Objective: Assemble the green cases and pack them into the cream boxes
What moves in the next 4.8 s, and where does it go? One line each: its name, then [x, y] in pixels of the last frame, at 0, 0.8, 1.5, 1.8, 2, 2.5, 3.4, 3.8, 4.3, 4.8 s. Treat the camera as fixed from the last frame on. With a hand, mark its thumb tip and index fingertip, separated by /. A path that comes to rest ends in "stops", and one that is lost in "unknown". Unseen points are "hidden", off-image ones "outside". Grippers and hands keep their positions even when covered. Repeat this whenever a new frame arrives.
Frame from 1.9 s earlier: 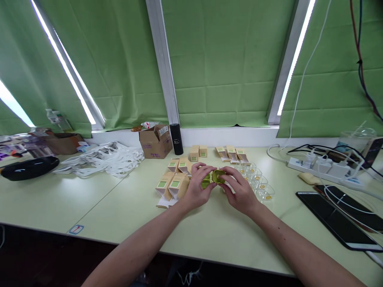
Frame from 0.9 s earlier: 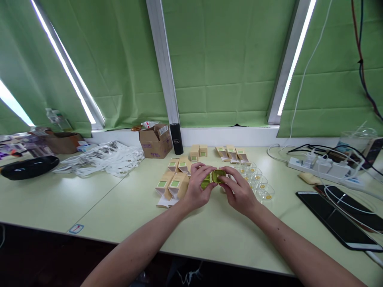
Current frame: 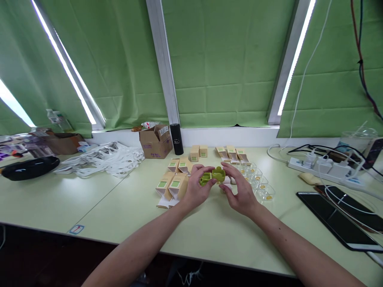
green case lid with loop handle: [218, 175] [220, 176] [211, 168] [207, 165] [206, 165] [207, 165] [213, 171] [214, 173] [215, 176] [216, 176]
pale pink cube insert: [227, 187] [227, 187] [227, 187] [227, 188] [226, 187] [225, 176] [226, 173] [223, 173] [222, 177] [222, 177]
left hand: [215, 178]/[214, 170] [211, 180]/[212, 167] [212, 173]/[209, 162] [206, 168]/[204, 162] [205, 167]/[203, 162] [205, 167]/[203, 162] [212, 171]/[212, 166] [215, 174]/[213, 169] [217, 178]/[214, 171] [220, 179]/[216, 176]
right hand: [223, 184]/[223, 168] [223, 181]/[221, 170] [232, 175]/[229, 171] [230, 189]/[225, 182] [231, 191]/[227, 185] [225, 177]/[224, 174] [225, 176]/[224, 169] [223, 174]/[222, 171] [222, 175]/[218, 175] [221, 176]/[217, 174]

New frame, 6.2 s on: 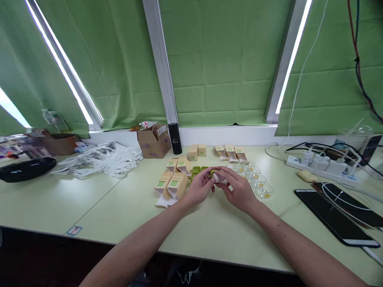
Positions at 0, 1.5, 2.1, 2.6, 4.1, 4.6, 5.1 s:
green case lid with loop handle: [213, 174] [212, 177] [212, 177] [215, 175] [211, 169] [204, 165] [205, 164]
pale pink cube insert: [217, 178] [215, 179] [215, 178] [216, 176] [214, 172] [207, 167] [207, 166]
left hand: [218, 178]/[218, 169] [222, 181]/[219, 169] [222, 179]/[220, 173] [221, 178]/[219, 169] [209, 168]/[213, 174] [199, 162]/[206, 171] [200, 161]/[205, 171]
right hand: [221, 181]/[213, 173] [221, 183]/[212, 171] [221, 182]/[212, 171] [219, 182]/[218, 165] [228, 170]/[226, 173] [244, 158]/[244, 160] [274, 193]/[269, 195]

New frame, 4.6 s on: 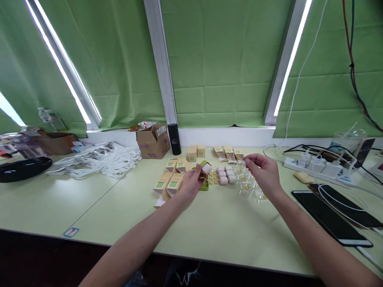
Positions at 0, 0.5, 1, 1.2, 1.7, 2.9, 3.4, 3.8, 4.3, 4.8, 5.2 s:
green case lid with loop handle: [204, 166] [204, 165] [202, 163] [200, 163] [202, 165] [200, 165] [205, 167] [208, 169] [209, 171] stops
pale pink cube insert: [206, 168] [207, 168] [203, 165] [202, 165] [203, 167] [203, 168] [207, 172] [209, 174] [210, 175] stops
clear plastic case with yellow sticker: [262, 195] [263, 194] [229, 175] [218, 172] [217, 173] [214, 177] [211, 180] stops
left hand: [199, 164]/[206, 172] [200, 162]/[205, 172] [196, 160]/[204, 166] [194, 159]/[204, 165] [195, 161]/[204, 167] [196, 163]/[201, 168] [200, 166]/[207, 171] [204, 167]/[208, 174] [206, 168]/[208, 177] [208, 170]/[209, 178] [209, 170]/[209, 178]
right hand: [244, 159]/[243, 162] [272, 194]/[267, 196] [229, 176]/[232, 176] [220, 170]/[221, 166] [218, 176]/[220, 168] [219, 179]/[213, 176] [215, 182]/[212, 176] [216, 182]/[213, 175] stops

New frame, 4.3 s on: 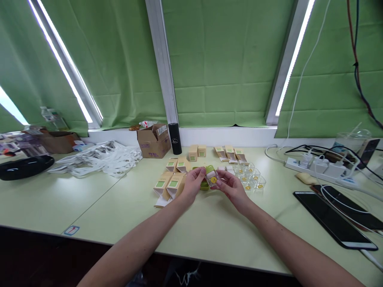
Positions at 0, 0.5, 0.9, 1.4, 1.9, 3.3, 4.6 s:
clear plastic case with yellow sticker: [212, 179] [213, 179] [213, 179] [213, 179] [214, 179] [219, 174] [219, 177]
left hand: [206, 168]/[208, 176] [209, 169]/[209, 177] [209, 170]/[210, 177] [209, 170]/[209, 178] [203, 167]/[208, 168] [216, 180]/[212, 170] [216, 177]/[211, 166]
right hand: [217, 181]/[215, 174] [217, 181]/[216, 173] [217, 181]/[216, 173] [217, 181]/[216, 172] [217, 180]/[216, 171] [218, 179]/[217, 166] [216, 180]/[225, 165]

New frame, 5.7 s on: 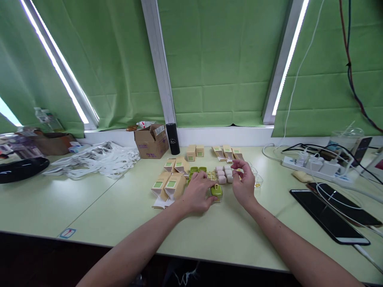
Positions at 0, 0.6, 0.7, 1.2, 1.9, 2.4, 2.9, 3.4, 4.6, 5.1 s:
cream box with green label: [218, 151] [218, 151] [218, 151] [218, 151] [218, 150] [211, 141] [216, 158] [220, 161] [217, 180] [220, 179]
left hand: [217, 199]/[218, 189] [215, 184]/[215, 176] [213, 180]/[214, 174] [216, 168]/[221, 165] [224, 161]/[224, 157] [208, 158]/[217, 151] [199, 201]/[216, 188] [205, 178]/[202, 162] [203, 180]/[212, 180] [206, 180]/[211, 169]
right hand: [234, 171]/[233, 162] [234, 171]/[234, 163] [234, 171]/[233, 163] [233, 170]/[233, 164] [233, 170]/[232, 165] [232, 167]/[232, 163] [224, 166]/[227, 159] [223, 170]/[227, 158] [222, 181]/[225, 167] [220, 183]/[220, 164]

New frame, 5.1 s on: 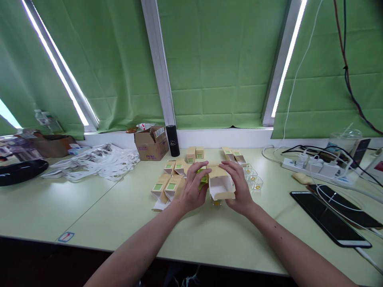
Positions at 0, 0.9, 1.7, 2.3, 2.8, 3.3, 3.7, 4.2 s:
cream box with green label: [220, 182] [211, 172] [213, 170] [213, 171] [214, 172] [216, 171] [214, 170] [212, 169]
left hand: [206, 182]/[212, 171] [207, 174]/[204, 165] [211, 177]/[209, 169] [212, 177]/[210, 169] [212, 178]/[211, 170] [214, 186]/[213, 164] [217, 187]/[211, 163] [211, 179]/[208, 166]
right hand: [220, 185]/[220, 167] [217, 181]/[215, 170] [221, 180]/[218, 166] [219, 177]/[217, 166] [219, 176]/[216, 168] [220, 174]/[219, 164] [220, 175]/[219, 165] [221, 177]/[216, 167]

